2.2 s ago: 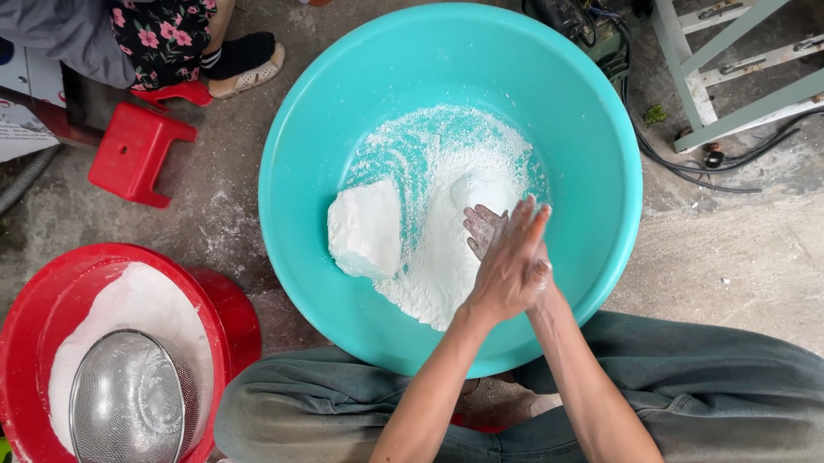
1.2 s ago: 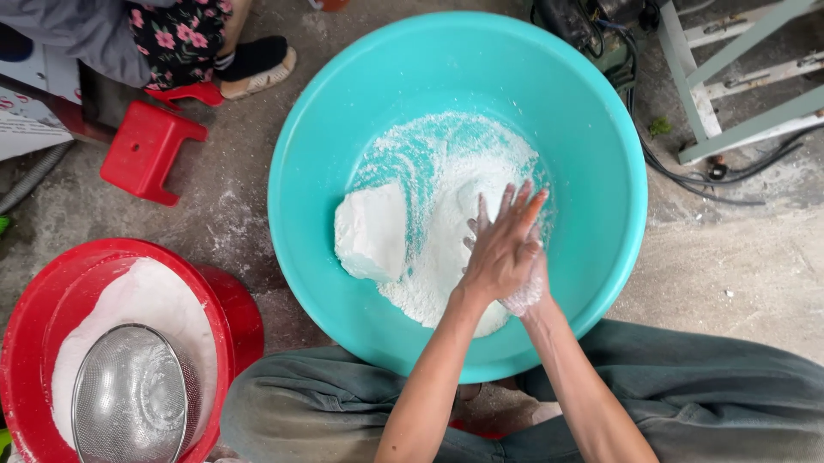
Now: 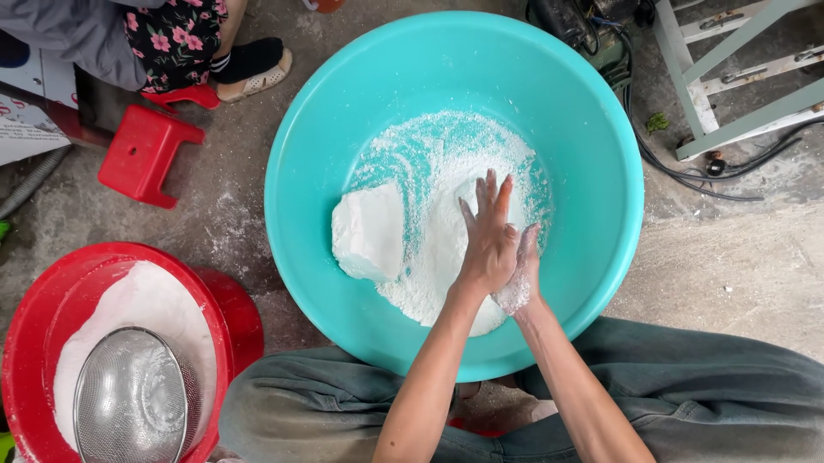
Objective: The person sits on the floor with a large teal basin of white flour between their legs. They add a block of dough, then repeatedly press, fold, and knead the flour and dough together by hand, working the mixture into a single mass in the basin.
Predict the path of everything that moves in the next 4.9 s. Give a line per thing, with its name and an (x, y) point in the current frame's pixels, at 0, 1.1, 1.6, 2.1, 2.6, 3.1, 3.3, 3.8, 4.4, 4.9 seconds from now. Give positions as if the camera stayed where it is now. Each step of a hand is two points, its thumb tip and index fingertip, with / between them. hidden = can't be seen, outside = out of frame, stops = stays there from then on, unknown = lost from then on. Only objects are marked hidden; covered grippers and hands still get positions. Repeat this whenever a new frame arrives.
white flour: (453, 238) (454, 235) (466, 255) (470, 257) (474, 233) (483, 228) (491, 235) (494, 234) (462, 235) (460, 233)
left hand: (519, 231)/(511, 180) (520, 202)/(514, 162) (395, 162)/(382, 149) (422, 176)/(419, 169) (445, 284)/(435, 273) (464, 228)/(468, 229) (472, 220)/(480, 216) (468, 207)/(484, 211) (509, 229)/(507, 201) (546, 247)/(546, 214)
right hand: (539, 225)/(491, 210) (546, 213)/(493, 200) (521, 214)/(530, 201) (516, 233)/(522, 222) (506, 292)/(506, 271) (514, 230)/(511, 228) (546, 203)/(532, 213) (546, 199)/(531, 211) (539, 218)/(497, 206) (565, 225)/(519, 204)

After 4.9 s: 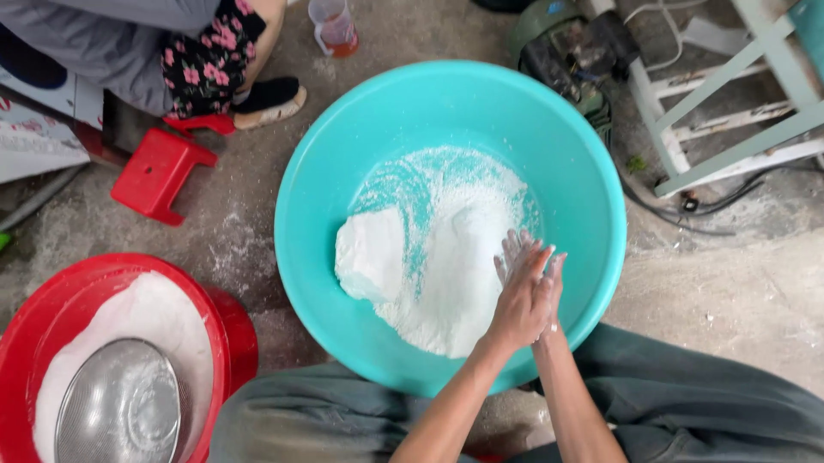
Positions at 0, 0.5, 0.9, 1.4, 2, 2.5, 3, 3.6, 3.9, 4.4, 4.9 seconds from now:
left hand: (543, 280)/(542, 249) (537, 268)/(536, 231) (548, 278)/(550, 236) (532, 264)/(534, 224) (549, 278)/(550, 236) (529, 259)/(527, 230) (425, 276)/(423, 262) (438, 353)/(431, 328) (437, 351)/(426, 328) (453, 295)/(452, 292) (464, 256)/(472, 244)
right hand: (560, 260)/(517, 239) (542, 266)/(520, 239) (539, 269)/(527, 239) (535, 259)/(507, 238) (549, 258)/(518, 237) (542, 249)/(505, 236) (513, 270)/(526, 245) (496, 354)/(504, 324) (502, 340)/(508, 325) (481, 326)/(495, 313) (503, 257)/(496, 244)

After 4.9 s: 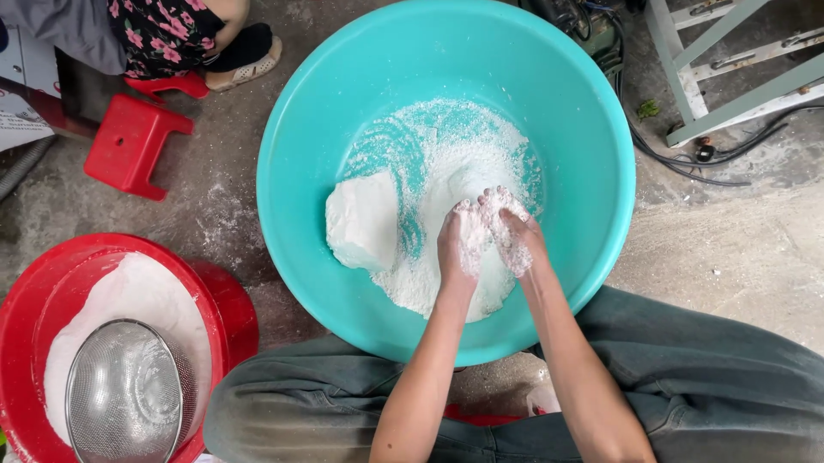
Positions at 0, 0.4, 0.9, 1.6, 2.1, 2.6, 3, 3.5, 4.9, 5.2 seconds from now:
white flour: (469, 219) (462, 222) (457, 224) (453, 222) (457, 222) (465, 218) (463, 221) (452, 218) (463, 237) (465, 225)
left hand: (459, 216)/(468, 203) (495, 224)/(499, 199) (539, 232)/(533, 191) (533, 228)/(531, 186) (542, 239)/(545, 197) (537, 230)/(542, 181) (540, 231)/(546, 180) (545, 218)/(553, 166) (429, 181)/(434, 159) (426, 258)/(426, 234)
right hand: (501, 216)/(494, 202) (522, 206)/(488, 200) (555, 204)/(511, 190) (544, 201)/(504, 181) (556, 201)/(514, 180) (545, 205)/(515, 182) (543, 210)/(522, 178) (549, 213)/(523, 181) (508, 222)/(515, 201) (498, 270)/(508, 249)

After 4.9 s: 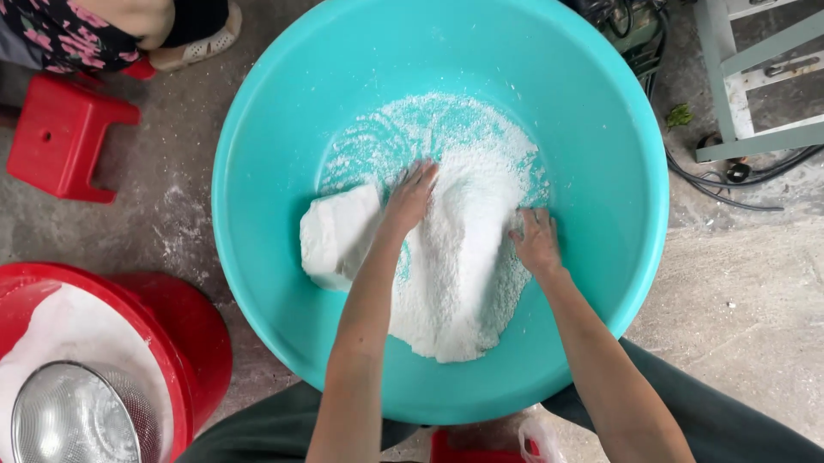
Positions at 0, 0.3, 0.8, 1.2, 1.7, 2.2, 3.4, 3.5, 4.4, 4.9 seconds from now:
white flour: (463, 251) (466, 234) (470, 232) (476, 244) (481, 258) (465, 262) (464, 268) (462, 263) stops
left hand: (428, 189)/(433, 166) (424, 272)/(424, 246) (429, 279)/(421, 277) (470, 246)/(483, 233) (478, 253)/(493, 225) (546, 264)/(545, 217) (568, 306)/(570, 242) (585, 325)/(586, 253) (590, 324)/(596, 257) (581, 305)/(586, 240)
right hand: (512, 234)/(520, 211) (500, 281)/(510, 258) (497, 275)/(509, 269) (517, 236)/(499, 235) (531, 247)/(510, 225) (563, 246)/(516, 218) (552, 244)/(529, 213) (566, 248)/(531, 220) (580, 261)/(562, 225) (568, 265)/(544, 219)

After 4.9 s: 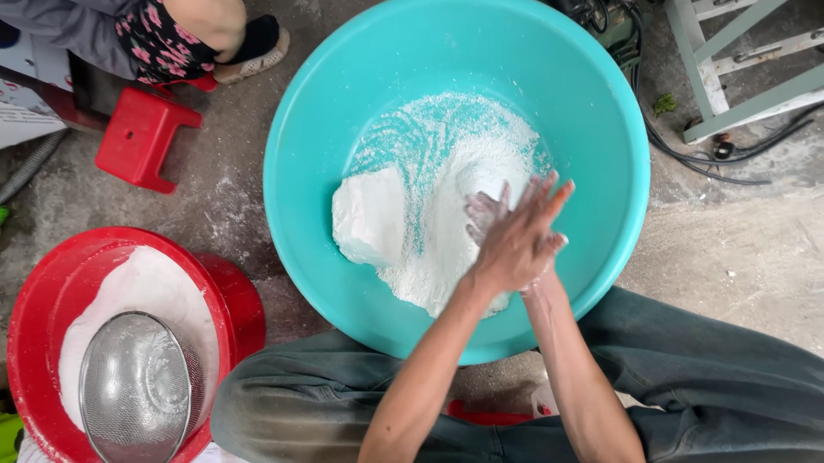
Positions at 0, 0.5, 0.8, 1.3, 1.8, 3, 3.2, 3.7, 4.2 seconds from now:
white flour: (457, 219) (455, 225) (459, 219) (451, 221) (460, 227) (460, 226) (468, 229) (461, 246) (471, 236)
left hand: (566, 244)/(568, 188) (557, 227)/(559, 173) (576, 251)/(585, 191) (562, 235)/(572, 179) (560, 224)/(569, 173) (519, 187)/(523, 149) (458, 148)/(450, 129) (461, 171)/(472, 161) (434, 256)/(429, 231)
right hand: (557, 220)/(535, 184) (551, 212)/(526, 179) (583, 244)/(570, 195) (560, 221)/(524, 180) (574, 218)/(540, 181) (540, 161)/(500, 148) (524, 160)/(526, 148) (504, 204)/(508, 182) (498, 280)/(506, 257)

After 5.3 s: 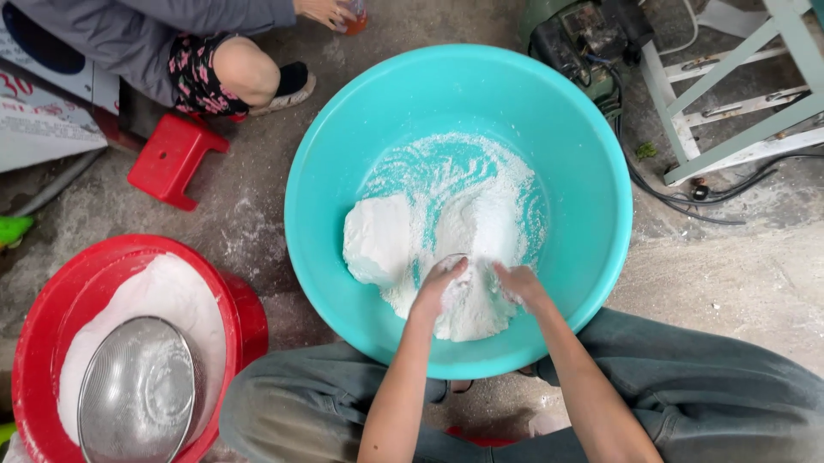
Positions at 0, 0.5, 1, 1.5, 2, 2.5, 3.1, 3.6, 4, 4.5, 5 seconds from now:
left hand: (463, 262)/(468, 259) (466, 242)/(482, 237) (503, 238)/(504, 212) (524, 239)/(529, 209) (540, 254)/(548, 220) (540, 256)/(544, 223) (550, 264)/(553, 219) (554, 261)/(563, 214) (559, 267)/(570, 220) (548, 253)/(553, 208) (549, 241)/(546, 196)
right hand: (501, 269)/(505, 283) (500, 243)/(480, 241) (534, 234)/(500, 222) (551, 237)/(506, 221) (543, 236)/(521, 214) (543, 241)/(519, 220) (545, 236)/(512, 217) (551, 245)/(533, 213) (557, 245)/(524, 216) (542, 239)/(518, 217) (555, 243)/(520, 220)

